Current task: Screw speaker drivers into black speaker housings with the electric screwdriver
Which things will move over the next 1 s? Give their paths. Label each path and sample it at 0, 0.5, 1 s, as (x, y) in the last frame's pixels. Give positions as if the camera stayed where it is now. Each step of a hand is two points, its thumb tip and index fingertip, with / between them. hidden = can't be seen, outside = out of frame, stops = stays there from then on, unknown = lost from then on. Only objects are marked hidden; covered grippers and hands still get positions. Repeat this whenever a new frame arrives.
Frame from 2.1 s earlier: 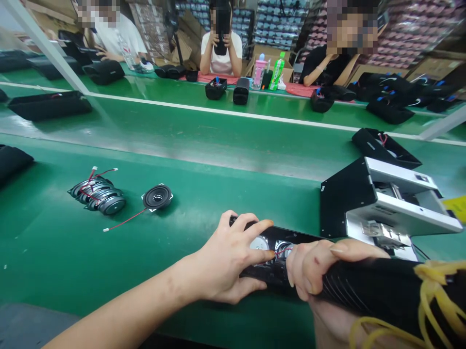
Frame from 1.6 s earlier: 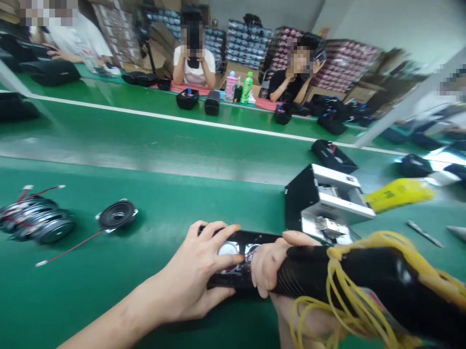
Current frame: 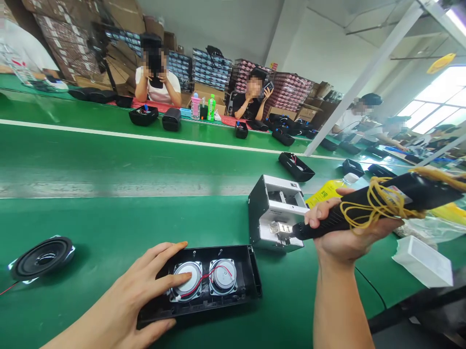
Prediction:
black electric screwdriver with yellow cord: (379, 205) (316, 229) (219, 266)
left hand: (164, 308)/(189, 275) (163, 317)/(186, 273) (174, 335)/(185, 276)

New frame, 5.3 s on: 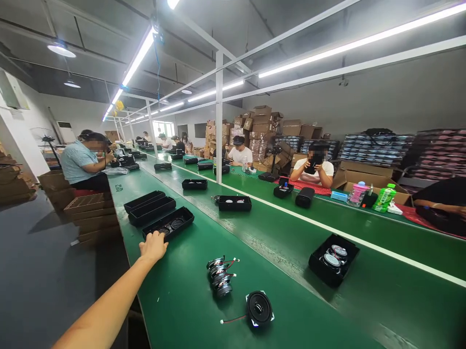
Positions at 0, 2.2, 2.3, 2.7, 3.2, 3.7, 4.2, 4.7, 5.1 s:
black speaker housing: (169, 225) hidden outside outside outside outside outside outside outside
round speaker driver with red wire: (259, 308) outside outside outside outside outside outside outside outside

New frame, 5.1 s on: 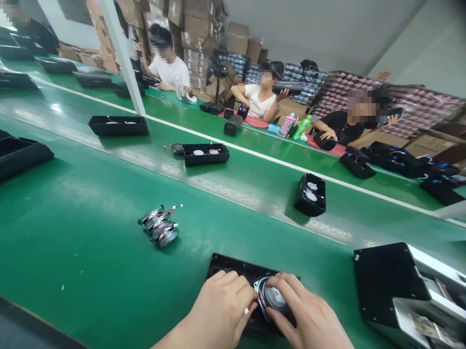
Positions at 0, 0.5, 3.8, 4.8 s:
black speaker housing: (251, 291) (252, 294) (274, 298) (274, 298)
round speaker driver with red wire: (272, 295) (263, 298) (256, 277) hidden
round speaker driver with red wire: hidden hidden (226, 219) (229, 281)
left hand: (249, 301)/(253, 304) (242, 299)/(255, 302) (237, 219)/(234, 212) (236, 281)/(248, 272)
right hand: (275, 298)/(267, 287) (273, 310)/(259, 284) (310, 250)/(297, 246) (254, 267)/(243, 274)

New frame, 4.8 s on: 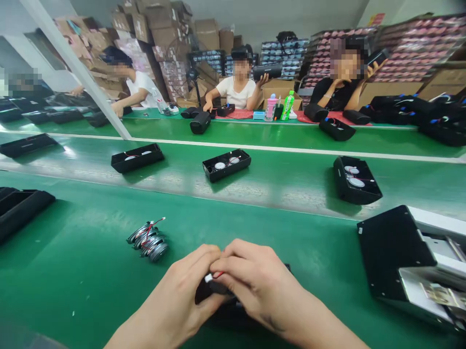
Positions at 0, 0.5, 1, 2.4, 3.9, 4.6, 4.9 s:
black speaker housing: (237, 305) (237, 305) (237, 305) (235, 284) (247, 283) (256, 290) (255, 289)
round speaker driver with red wire: hidden hidden hidden (261, 288) (259, 288) (251, 287) (246, 284)
round speaker driver with red wire: (208, 284) (183, 274) (200, 278) (228, 284) (226, 276) (232, 274) (235, 274)
left hand: (217, 283)/(226, 272) (175, 284)/(179, 258) (191, 286)/(198, 262) (222, 300)/(229, 287) (264, 347)/(263, 293) (236, 310)/(263, 282) (236, 299)/(258, 281)
right hand: (220, 268)/(213, 276) (234, 280)/(231, 283) unknown

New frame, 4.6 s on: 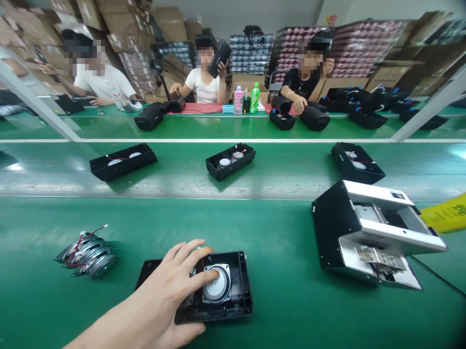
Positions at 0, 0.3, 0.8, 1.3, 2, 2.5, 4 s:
black electric screwdriver with yellow cord: hidden hidden hidden outside hidden outside (386, 235)
black speaker housing: (195, 288) (190, 284) (248, 290) (250, 291) (250, 293) (256, 295) (258, 292)
round speaker driver with red wire: (216, 283) (215, 282) (272, 293) stops
round speaker driver with red wire: (187, 275) (191, 273) (218, 277) (246, 280) (244, 282) (246, 284) (248, 281)
left hand: (190, 312)/(218, 276) (193, 300)/(215, 276) (247, 310)/(274, 293) (247, 309)/(274, 289) (243, 311)/(275, 291) (252, 322)/(276, 294) (254, 319)/(273, 292)

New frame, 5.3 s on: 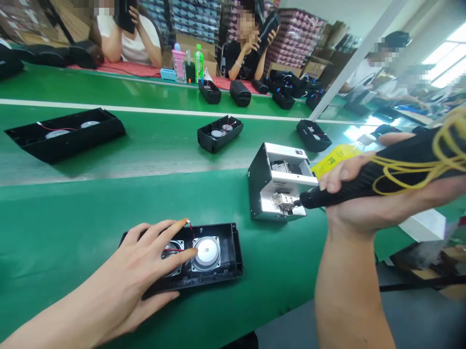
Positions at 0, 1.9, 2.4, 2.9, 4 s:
black electric screwdriver with yellow cord: (390, 173) (264, 197) (251, 192) (241, 193) (210, 205)
black speaker housing: (182, 258) (208, 259) stops
round speaker driver with red wire: (206, 253) (219, 254) stops
round speaker driver with red wire: (171, 257) (189, 257) (194, 259) stops
left hand: (170, 275)/(197, 251) (192, 293)/(213, 257) (192, 291)/(212, 257) (192, 292)/(212, 258) (192, 285)/(211, 256)
right hand: outside/(380, 139) (284, 200)/(276, 148) (296, 191)/(246, 160) (291, 192)/(235, 164) (225, 221)/(201, 193)

